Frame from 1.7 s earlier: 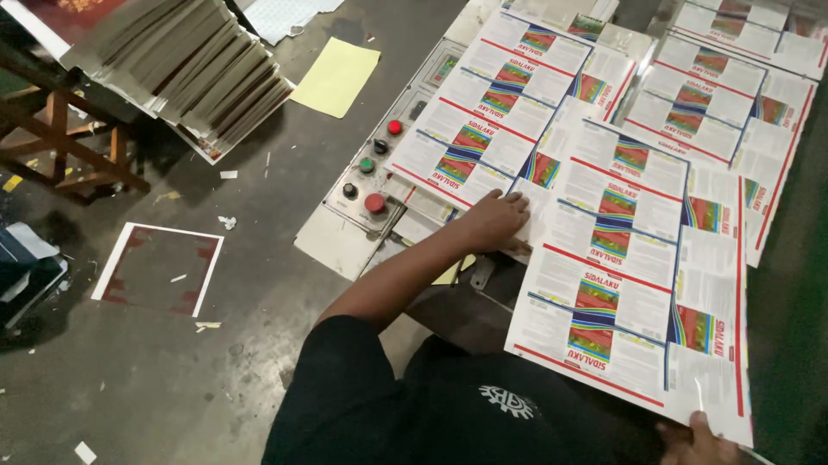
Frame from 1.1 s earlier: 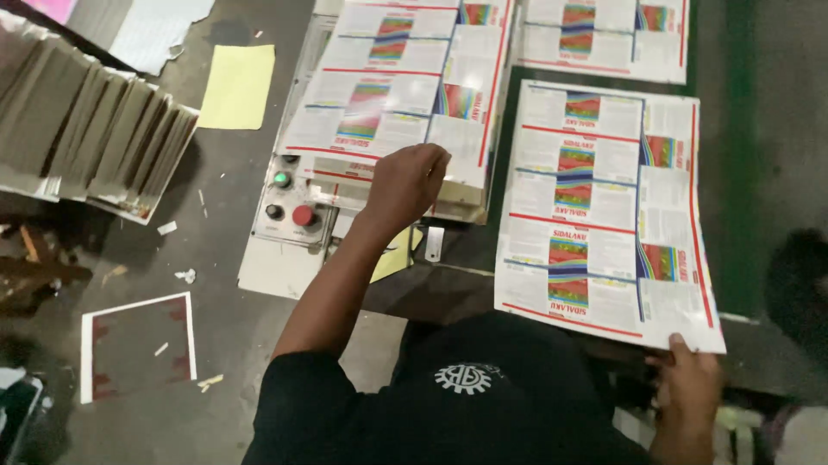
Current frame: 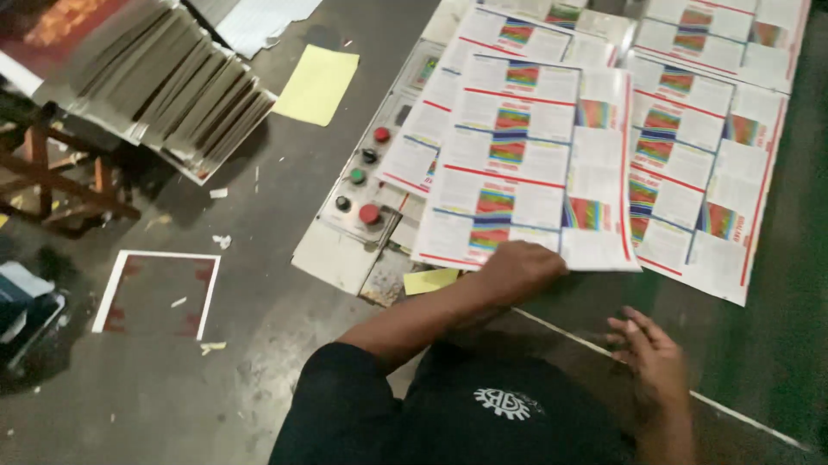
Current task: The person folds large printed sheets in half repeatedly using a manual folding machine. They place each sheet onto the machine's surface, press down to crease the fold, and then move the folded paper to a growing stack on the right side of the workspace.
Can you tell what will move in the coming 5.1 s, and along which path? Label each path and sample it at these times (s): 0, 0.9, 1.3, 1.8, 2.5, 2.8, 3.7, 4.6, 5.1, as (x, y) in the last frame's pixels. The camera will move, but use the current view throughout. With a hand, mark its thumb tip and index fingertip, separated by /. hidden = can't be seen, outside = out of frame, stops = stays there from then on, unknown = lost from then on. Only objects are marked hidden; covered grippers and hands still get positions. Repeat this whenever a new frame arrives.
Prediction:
large printed label sheet: (533, 161) (651, 284) (666, 268) (670, 200) (667, 126) (667, 126) hidden hidden hidden
large printed label sheet: (446, 97) (502, 114) (527, 114) (530, 121) (557, 218) (613, 245) (680, 228) (796, 121) (796, 121)
large printed label sheet: hidden hidden hidden hidden (468, 102) (468, 102) (538, 114) (576, 213) (648, 254)
left hand: (553, 279)/(560, 271) (490, 222)/(490, 218) (497, 196)/(499, 195) (494, 218)/(494, 215) (545, 270)/(544, 261) (502, 237)/(513, 200) (498, 176)/(498, 174) (542, 293)/(539, 287) (492, 239)/(495, 208)
right hand: (632, 325)/(626, 311) (697, 428)/(708, 414) (690, 420)/(691, 410) (696, 346)/(688, 341) (650, 355)/(653, 337) (696, 399)/(702, 379) (695, 389)/(695, 382) (616, 342)/(605, 337) (683, 402)/(682, 391)

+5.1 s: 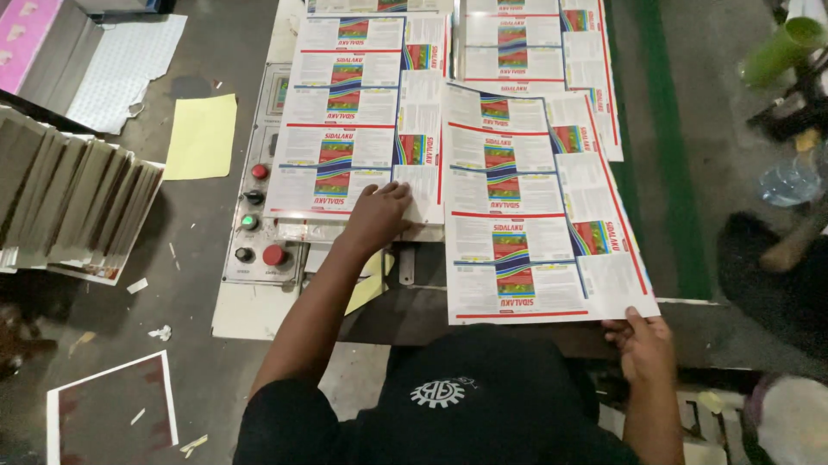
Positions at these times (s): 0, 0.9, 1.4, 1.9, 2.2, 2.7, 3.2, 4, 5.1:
large printed label sheet: (537, 204) (557, 188) (558, 131) (558, 131) (558, 131) (558, 131) hidden hidden hidden
large printed label sheet: (362, 114) (391, 122) (381, 124) (447, 179) (504, 186) (560, 199) (548, 191) (518, 137) (518, 137)
large printed label sheet: hidden hidden hidden (361, 123) (361, 123) (390, 117) (380, 119) (276, 113) (535, 203)
left hand: (416, 229)/(408, 199) (396, 182)/(387, 185) (400, 197)/(402, 196) (485, 271)/(481, 259) (418, 230)/(412, 200) (392, 196)/(391, 200) (388, 191)/(386, 195) (352, 146)/(342, 151) (405, 226)/(402, 208)
right hand: (631, 309)/(627, 300) (631, 309)/(628, 302) (608, 290)/(612, 277) (544, 278)/(537, 264) (612, 291)/(611, 278) (665, 323)/(662, 308) (644, 309)/(643, 295) (618, 275)/(623, 261) (631, 306)/(636, 288)

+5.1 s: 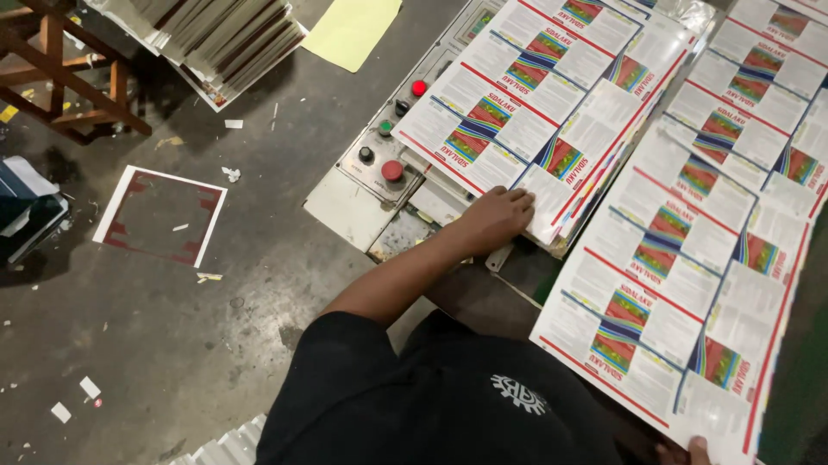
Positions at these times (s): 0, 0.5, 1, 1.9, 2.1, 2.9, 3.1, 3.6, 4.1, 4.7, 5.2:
large printed label sheet: (679, 284) (693, 272) (710, 236) (771, 141) (771, 141) hidden hidden hidden hidden hidden hidden
large printed label sheet: (543, 97) (523, 134) (540, 124) (642, 244) (693, 282) (756, 274) (806, 240) (806, 240) (806, 240) (806, 240) hidden
large printed label sheet: hidden hidden hidden (553, 129) (553, 129) (625, 154) (644, 139) (627, 226) (662, 287) (689, 316) (720, 271)
large printed label sheet: hidden hidden hidden hidden hidden hidden hidden (559, 105) (559, 105) (587, 116) (604, 146)
left hand: (518, 227)/(526, 210) (529, 205)/(511, 201) (510, 161)/(511, 156) (527, 281)/(535, 250) (506, 275)/(528, 243) (529, 211)/(526, 207) (529, 222)/(534, 216) (574, 349)/(582, 323) (511, 230)/(521, 200) (540, 182)/(544, 179) (531, 221)/(533, 218)
right hand: (685, 431)/(700, 418) (685, 427)/(695, 417) (702, 382)/(692, 376) (694, 405)/(701, 386) (712, 462)/(725, 444) (724, 430)/(750, 432) (718, 436)/(750, 438) (612, 358)/(616, 342) (693, 442)/(712, 429) outside (707, 423)/(725, 412)

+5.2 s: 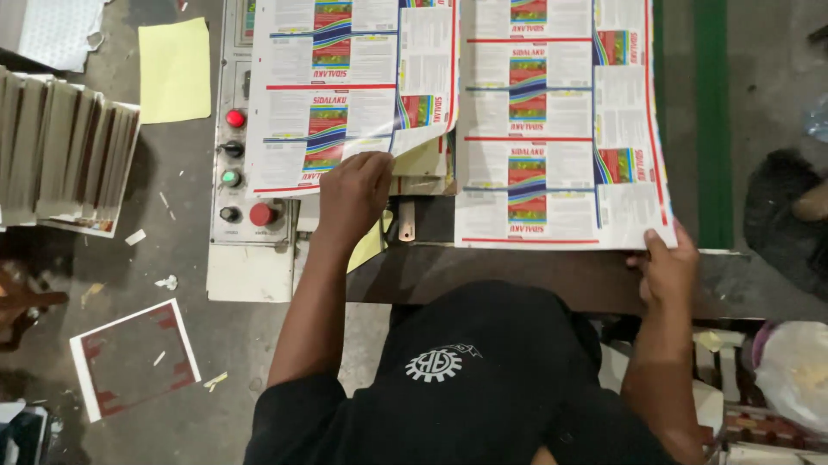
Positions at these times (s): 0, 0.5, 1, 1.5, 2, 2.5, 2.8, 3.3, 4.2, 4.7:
large printed label sheet: (559, 116) (587, 45) (587, 45) (587, 45) hidden hidden hidden hidden hidden hidden
large printed label sheet: (352, 75) (385, 109) (456, 137) (569, 145) (578, 148) (566, 99) (568, 53) (568, 53) (568, 53) hidden
large printed label sheet: hidden (274, 79) (274, 79) (274, 79) (348, 53) (342, 51) (326, 50) (384, 87) (573, 138) (552, 106)
large printed label sheet: hidden hidden hidden hidden hidden hidden hidden (267, 106) (267, 106) (343, 58)
left hand: (389, 165)/(389, 161) (460, 206)/(459, 200) (463, 209)/(458, 204) (397, 175)/(390, 150) (368, 112)/(367, 114) (362, 122)/(361, 122) (347, 110)/(332, 118) (468, 191)/(468, 186) (392, 172)/(389, 150) (379, 144)/(373, 148)
right hand: (649, 231)/(659, 211) (566, 234)/(565, 215) (569, 231)/(560, 227) (647, 258)/(645, 251) (643, 265)/(639, 260) (621, 214)/(616, 210) (615, 241)/(618, 223) (514, 228)/(509, 206) (673, 255)/(673, 242) (639, 215)/(639, 205)

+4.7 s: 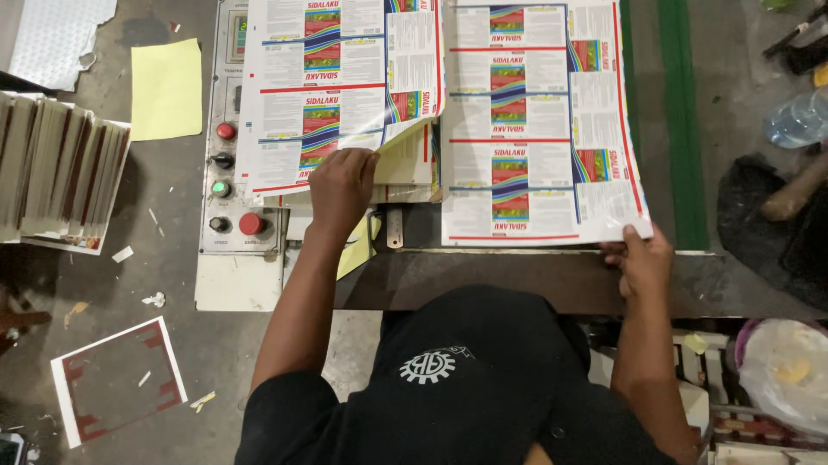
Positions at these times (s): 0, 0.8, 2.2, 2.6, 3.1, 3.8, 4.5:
large printed label sheet: (541, 123) (568, 57) (568, 57) hidden hidden hidden hidden
large printed label sheet: (343, 75) (444, 134) (556, 133) (551, 65) (551, 65) (551, 65) hidden
large printed label sheet: hidden (297, 72) (347, 86) (347, 92) (424, 136) (554, 152) (551, 140)
large printed label sheet: hidden hidden hidden hidden (285, 71) (285, 71) (353, 66)
left hand: (376, 157)/(370, 161) (481, 241)/(482, 227) (395, 169)/(390, 172) (400, 176)/(398, 174) (515, 255)/(511, 237) (405, 182)/(395, 158) (401, 147)/(398, 148)
right hand: (627, 226)/(627, 217) (549, 239)/(542, 229) (623, 259)/(622, 252) (606, 235)/(613, 223) (535, 237)/(525, 236) (647, 263)/(644, 255) (629, 255)/(628, 251)

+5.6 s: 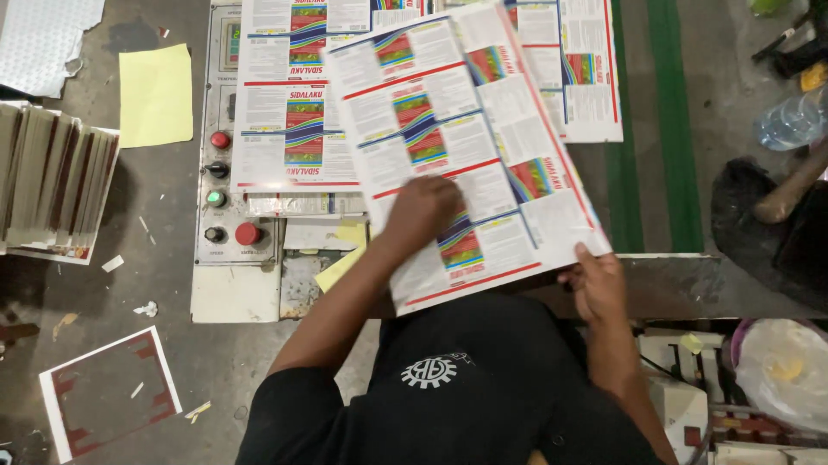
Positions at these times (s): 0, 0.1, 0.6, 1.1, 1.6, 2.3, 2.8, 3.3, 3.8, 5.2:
large printed label sheet: (459, 155) (490, 155) (552, 160) (545, 159) (533, 101) (533, 101) (533, 101) hidden hidden hidden
large printed label sheet: (298, 84) (298, 84) (298, 84) (345, 75) (354, 92) (444, 150) (531, 159) (546, 161) (533, 115) (541, 18)
large printed label sheet: hidden hidden hidden hidden hidden (289, 84) (289, 84) (332, 68) (351, 96) (539, 156)
left hand: (456, 207)/(454, 204) (428, 186)/(429, 182) (402, 185)/(397, 169) (394, 151)/(392, 153) (415, 177)/(412, 176) (460, 214)/(455, 211) (404, 193)/(394, 163) (375, 135)/(372, 138) (411, 172)/(406, 175) (406, 195)/(398, 157)
right hand: (581, 246)/(575, 236) (600, 248)/(596, 239) (647, 269)/(642, 261) (635, 265)/(630, 259) (612, 232)/(615, 218) (570, 239)/(563, 240) (637, 260)/(630, 255) (646, 272)/(639, 267) (623, 217)/(613, 218) (646, 257)/(639, 254)

